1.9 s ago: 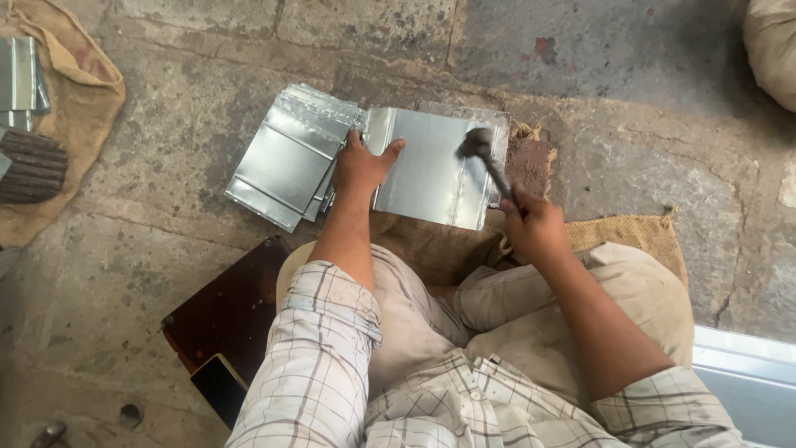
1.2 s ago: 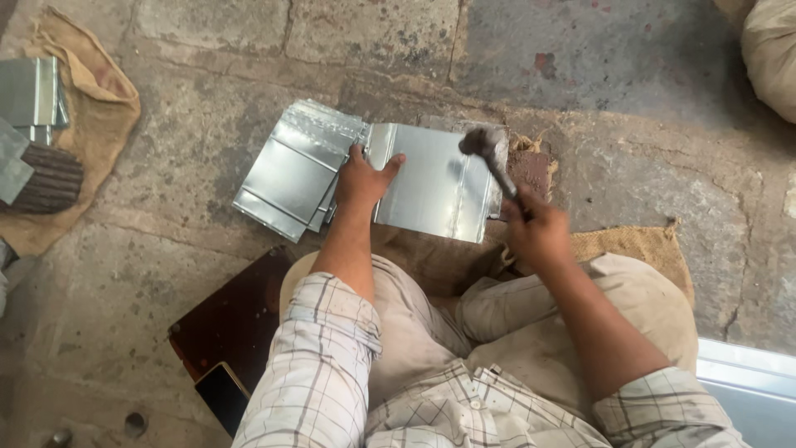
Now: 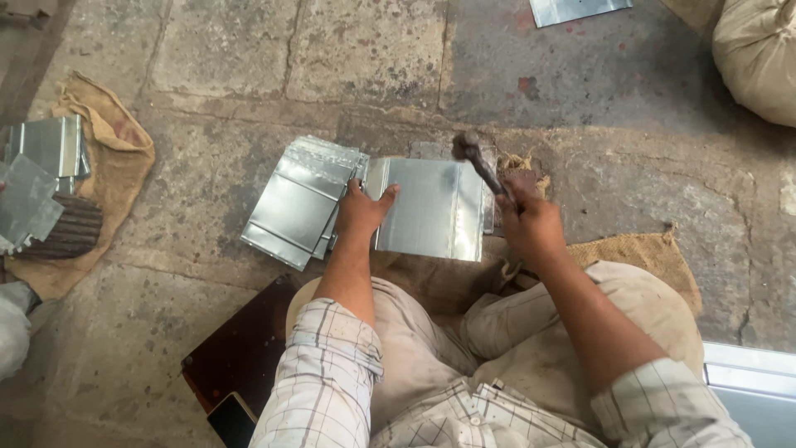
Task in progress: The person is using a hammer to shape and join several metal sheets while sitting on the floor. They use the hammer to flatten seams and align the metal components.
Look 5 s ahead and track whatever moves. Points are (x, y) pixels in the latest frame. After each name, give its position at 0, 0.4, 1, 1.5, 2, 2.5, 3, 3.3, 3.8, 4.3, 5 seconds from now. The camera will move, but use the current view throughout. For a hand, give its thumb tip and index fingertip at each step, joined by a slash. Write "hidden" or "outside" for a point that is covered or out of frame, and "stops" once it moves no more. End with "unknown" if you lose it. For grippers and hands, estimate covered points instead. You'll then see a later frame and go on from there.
ball-peen hammer: (484, 171) (490, 161) (498, 157) (482, 191) (489, 191) (475, 224) (501, 207) (594, 216) (522, 216) (504, 202) (513, 196)
galvanized metal sheet: (425, 209) (423, 210) (427, 207) (428, 200) (425, 193) (419, 185) (409, 179) (409, 180) (408, 179) (412, 182) (418, 189)
left hand: (399, 188)/(354, 181) (400, 188)/(353, 181) (401, 185)/(357, 179) (398, 179)/(356, 176) (391, 174)/(352, 175) (386, 166)/(356, 171) (372, 162)/(350, 175) (371, 163)/(350, 177) (371, 162)/(350, 175) (376, 161)/(352, 173) (385, 167)/(355, 175)
right hand: (502, 200)/(505, 187) (504, 193)/(509, 177) (510, 197)/(515, 177) (501, 211)/(505, 196) (506, 219)/(507, 205) (499, 245)/(500, 231) (528, 238)/(534, 218) (577, 258)/(567, 235) (524, 244)/(529, 225) (520, 231)/(528, 215) (523, 220)/(527, 209)

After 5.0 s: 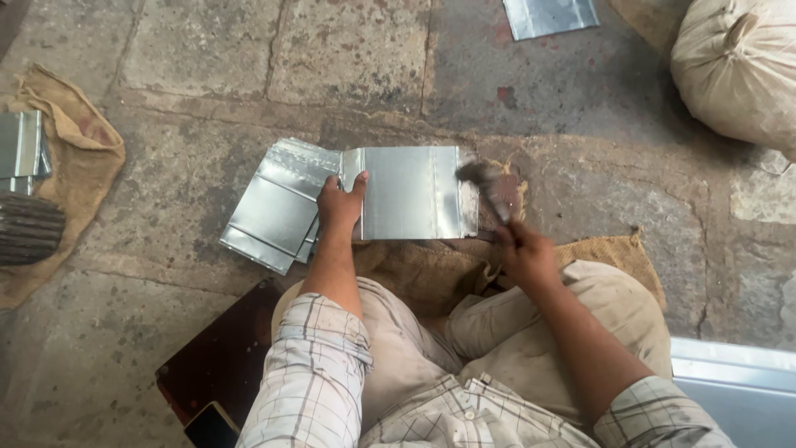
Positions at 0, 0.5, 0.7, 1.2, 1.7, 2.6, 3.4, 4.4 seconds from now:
ball-peen hammer: (494, 200) (486, 188) (501, 184) (483, 192) (488, 182) (496, 195) (515, 224) (518, 220)
galvanized metal sheet: (402, 193) (404, 194) (402, 199) (401, 200) (399, 205) (375, 171) (381, 198) (516, 300)
left hand: (369, 171)/(338, 178) (369, 172)/(338, 176) (371, 175)/(341, 180) (369, 175)/(339, 180) (368, 180)/(338, 184) (293, 185)/(307, 178) (362, 203)/(358, 201) (413, 230)/(410, 251)
right hand: (504, 224)/(507, 213) (497, 219)/(503, 204) (500, 216)/(508, 199) (492, 215)/(500, 202) (489, 203)/(497, 193) (475, 237)/(500, 182) (476, 236)/(508, 189) (565, 262)/(564, 252)

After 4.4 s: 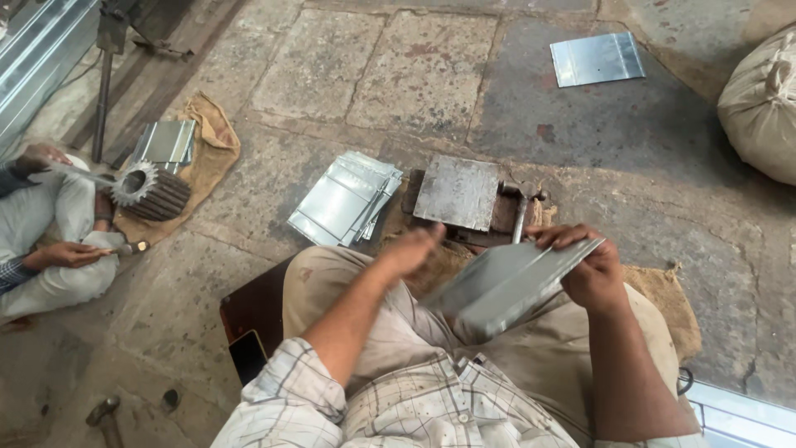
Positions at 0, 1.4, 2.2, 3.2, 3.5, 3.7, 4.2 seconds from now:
ball-peen hammer: (520, 214) (739, 238) (741, 250) (720, 277) (548, 152) (688, 167) (549, 124)
galvanized metal sheet: (512, 286) (437, 195) (437, 193) (445, 224) stops
left hand: (438, 228)/(436, 250) (415, 171)/(386, 189) (414, 170)/(387, 187) (428, 192)/(389, 185) stops
right hand: (560, 256)/(560, 247) (655, 233)/(661, 222) (699, 221)/(671, 218) (610, 232)/(612, 225) (547, 220)/(548, 229) (602, 191)/(597, 199) (546, 196)/(549, 207)

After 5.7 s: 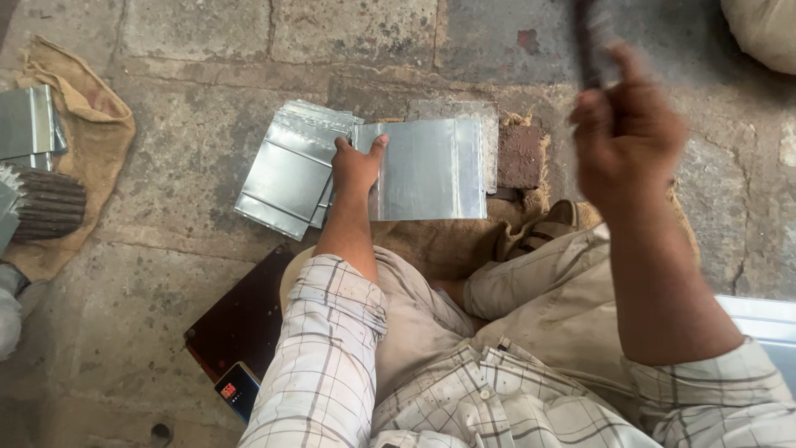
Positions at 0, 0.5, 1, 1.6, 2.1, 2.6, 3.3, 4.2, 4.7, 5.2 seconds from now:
ball-peen hammer: (587, 44) (503, 115) (488, 142) (558, 129) (690, 66) (542, 40) (591, 31) (646, 151) (703, 59) (543, 84)
galvanized metal sheet: (420, 169) (421, 169) (421, 166) (420, 159) (421, 158) (418, 156) (415, 155) (416, 151) (413, 149) (411, 147)
right hand: (591, 85)/(605, 46) (514, 152)/(519, 133) (496, 163)/(498, 142) (546, 160)/(543, 132) (656, 124)/(649, 72) (565, 88)/(558, 84) (605, 97)/(600, 74) (595, 175)/(588, 174) (644, 139)/(655, 98) (559, 143)/(556, 130)

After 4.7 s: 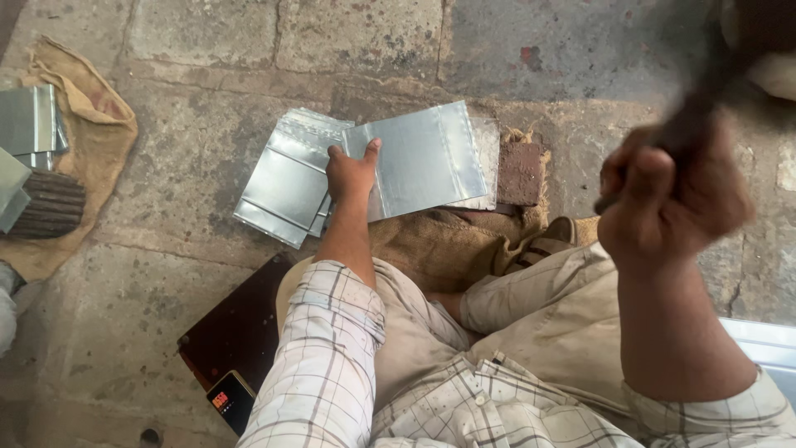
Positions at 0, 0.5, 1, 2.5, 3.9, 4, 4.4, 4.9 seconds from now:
ball-peen hammer: (703, 93) (545, 105) (494, 179) (486, 191) (546, 163) (557, 154) (660, 128) (606, 97)
galvanized metal sheet: (414, 161) (412, 158) (412, 157) (377, 129) (423, 163) (411, 158) (410, 170) (411, 170)
left hand: (380, 141)/(338, 151) (377, 138)/(338, 149) (376, 136)/(335, 148) (317, 146)/(326, 138) (383, 153)/(356, 156) (370, 142)/(345, 144) stops
right hand: (643, 168)/(655, 129) (559, 164)/(556, 150) (510, 217)/(518, 194) (480, 216)/(486, 196) (542, 203)/(553, 183) (558, 204)/(575, 178) (606, 162)/(608, 156) (579, 154)/(590, 140)

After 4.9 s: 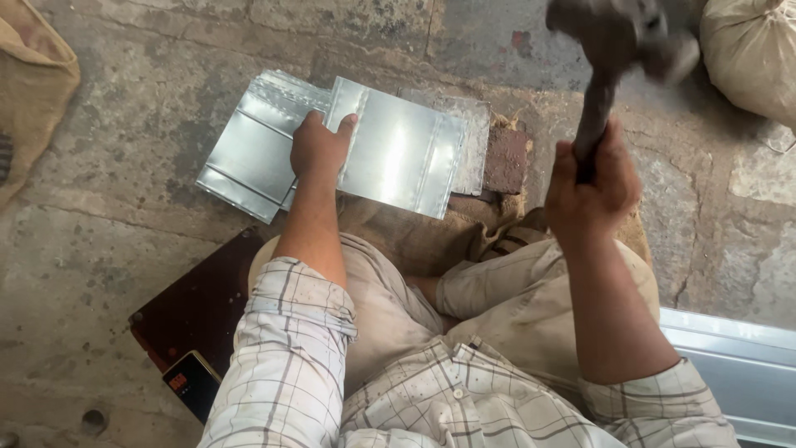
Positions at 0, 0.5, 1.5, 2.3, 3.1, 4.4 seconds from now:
ball-peen hammer: (601, 90) (609, 68) (490, 150) (629, 99) (537, 166) (476, 170)
galvanized metal sheet: (393, 148) (392, 148) (386, 142) (383, 138) (380, 135) (371, 127)
left hand: (354, 119)/(320, 119) (353, 118)/(320, 124) (345, 114)/(316, 121) (338, 112)/(313, 122) (330, 111)/(310, 123) (316, 107)/(302, 122)
right hand: (568, 146)/(580, 132) (579, 137)/(600, 111) (497, 191)/(507, 168) (592, 153)/(601, 141) (528, 186)/(527, 178) (487, 207)/(495, 181)

